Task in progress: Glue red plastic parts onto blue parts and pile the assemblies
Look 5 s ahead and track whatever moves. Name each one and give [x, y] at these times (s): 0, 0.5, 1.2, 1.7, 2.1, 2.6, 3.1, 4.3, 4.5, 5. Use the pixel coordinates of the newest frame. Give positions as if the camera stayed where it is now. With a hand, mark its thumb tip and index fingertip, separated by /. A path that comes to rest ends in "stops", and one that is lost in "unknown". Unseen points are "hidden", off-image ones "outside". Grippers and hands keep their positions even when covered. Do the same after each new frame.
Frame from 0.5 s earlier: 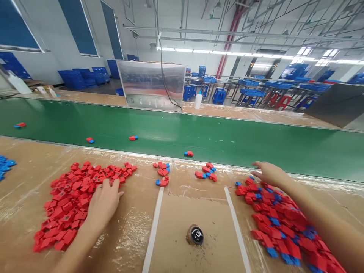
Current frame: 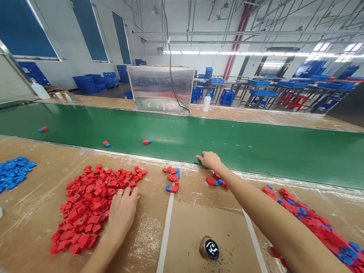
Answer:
red and blue plastic part: [201, 160] [215, 176] [228, 258] [226, 256] outside outside [232, 267] hidden hidden hidden
red plastic cap: hidden [158, 235] [199, 260] outside outside outside [222, 266] hidden hidden hidden
red and blue plastic part: [147, 142] [147, 142] [147, 142] [147, 142] [147, 142] [147, 142] [147, 142] [184, 150] [193, 157] hidden
red plastic cap: hidden hidden hidden hidden hidden hidden hidden [109, 216] [114, 222] [164, 234]
left hand: [136, 194]/[136, 193] [166, 240]/[165, 230] [205, 272]/[204, 258] outside outside outside outside/[193, 246] [110, 220]/[108, 214] [116, 220]/[113, 219] [168, 237]/[167, 235]
right hand: [197, 157]/[202, 158] [216, 179]/[211, 171] [231, 261]/[222, 253] [230, 260]/[221, 254] outside outside [241, 269]/[229, 260] [188, 153]/[190, 150] [196, 156]/[197, 155] [255, 252]/[241, 232]

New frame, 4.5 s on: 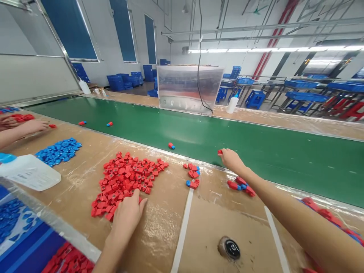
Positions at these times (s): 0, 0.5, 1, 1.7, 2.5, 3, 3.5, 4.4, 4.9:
red and blue plastic part: [221, 152] outside outside [262, 272] outside outside hidden hidden hidden
red plastic cap: [140, 199] [185, 218] [222, 258] [227, 272] outside outside hidden hidden hidden
red and blue plastic part: [172, 146] [172, 146] [172, 146] [172, 146] [172, 146] [172, 146] [172, 146] [224, 156] outside
red plastic cap: hidden hidden hidden hidden hidden hidden hidden [153, 193] [198, 234]
left hand: [142, 198]/[138, 197] [189, 222]/[188, 220] [230, 271]/[223, 258] outside outside outside [149, 196]/[145, 192] [159, 192]/[157, 196] [204, 239]/[204, 238]
right hand: [218, 154]/[219, 153] [284, 258]/[266, 236] [258, 261]/[250, 252] [254, 258]/[246, 252] outside outside [337, 222]/[326, 215] [221, 157]/[220, 155] [272, 244]/[260, 226]

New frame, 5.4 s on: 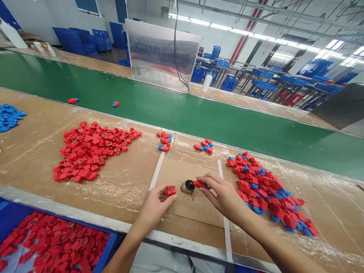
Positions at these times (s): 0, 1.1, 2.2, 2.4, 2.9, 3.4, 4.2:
red and blue plastic part: [200, 184] [187, 191] [182, 203] [217, 171] hidden hidden hidden
red plastic cap: [171, 190] [181, 201] [178, 207] [203, 180] hidden hidden hidden
red and blue plastic part: hidden [198, 146] [198, 146] [198, 146] [198, 146] [193, 146] [215, 185]
left hand: [178, 196]/[178, 188] [187, 209]/[185, 202] [182, 217]/[184, 215] [151, 185]/[153, 173] [110, 159]/[106, 167] unknown
right hand: [201, 188]/[195, 181] [194, 198]/[187, 189] [186, 211]/[178, 206] [216, 180]/[208, 174] [228, 141]/[227, 137] [196, 149]/[194, 148] [214, 188]/[208, 182]

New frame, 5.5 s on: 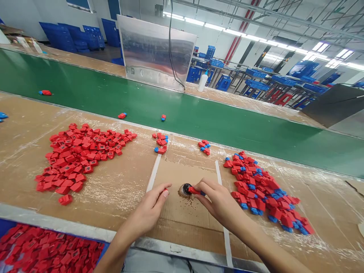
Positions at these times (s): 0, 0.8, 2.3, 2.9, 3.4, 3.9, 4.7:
red and blue plastic part: [195, 190] [194, 203] [186, 206] hidden hidden hidden hidden
red and blue plastic part: [163, 118] [163, 118] [163, 118] [163, 118] [188, 120] [203, 162] [192, 191]
red plastic cap: hidden hidden hidden hidden [61, 199] [160, 193] [174, 200]
left hand: [170, 192]/[173, 188] [186, 210]/[185, 207] [175, 216]/[176, 198] unknown
right hand: [196, 193]/[195, 194] [195, 207]/[194, 200] [190, 206]/[185, 206] [225, 142]/[224, 138] [192, 127]/[194, 129] [204, 168]/[201, 165] [196, 195]/[192, 192]

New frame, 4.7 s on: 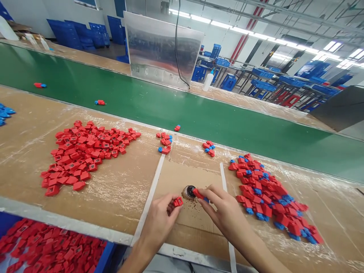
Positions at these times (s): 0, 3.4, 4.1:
red and blue plastic part: [177, 128] [213, 133] hidden
red plastic cap: hidden [137, 179] [168, 191]
left hand: [179, 206]/[183, 202] [143, 185]/[140, 178] [171, 195]/[171, 185]
right hand: [201, 197]/[197, 195] [209, 134]/[211, 133] [221, 195]/[213, 186]

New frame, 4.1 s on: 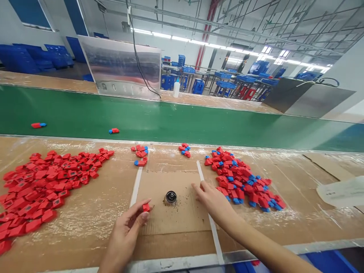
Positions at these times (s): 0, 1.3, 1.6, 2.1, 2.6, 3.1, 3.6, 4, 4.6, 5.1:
red and blue plastic part: hidden [176, 199] [175, 201] [167, 213] [164, 226] [184, 197] hidden hidden hidden hidden
red plastic cap: [147, 207] [152, 215] [158, 217] [160, 221] [158, 228] [178, 200] hidden hidden hidden hidden
red and blue plastic part: [114, 130] [114, 130] [114, 130] [114, 130] [114, 130] [114, 130] [114, 130] [142, 137] [164, 185] [173, 212]
red plastic cap: hidden hidden hidden hidden hidden hidden hidden [66, 216] [111, 203] [141, 208]
left hand: [149, 211]/[150, 201] [153, 217]/[157, 212] [162, 222]/[164, 214] [164, 229]/[168, 218] [162, 234]/[169, 225] [130, 218]/[132, 203] [38, 218]/[31, 220] [66, 218]/[62, 213] [110, 205]/[116, 196] [143, 210]/[137, 208]
right hand: [201, 195]/[193, 189] [179, 203]/[175, 203] [178, 203]/[174, 205] [171, 218]/[164, 215] [168, 226]/[162, 232] [190, 196]/[184, 196] [192, 144]/[191, 143] [152, 138]/[156, 139] [188, 175]/[186, 171] [189, 199]/[182, 197]

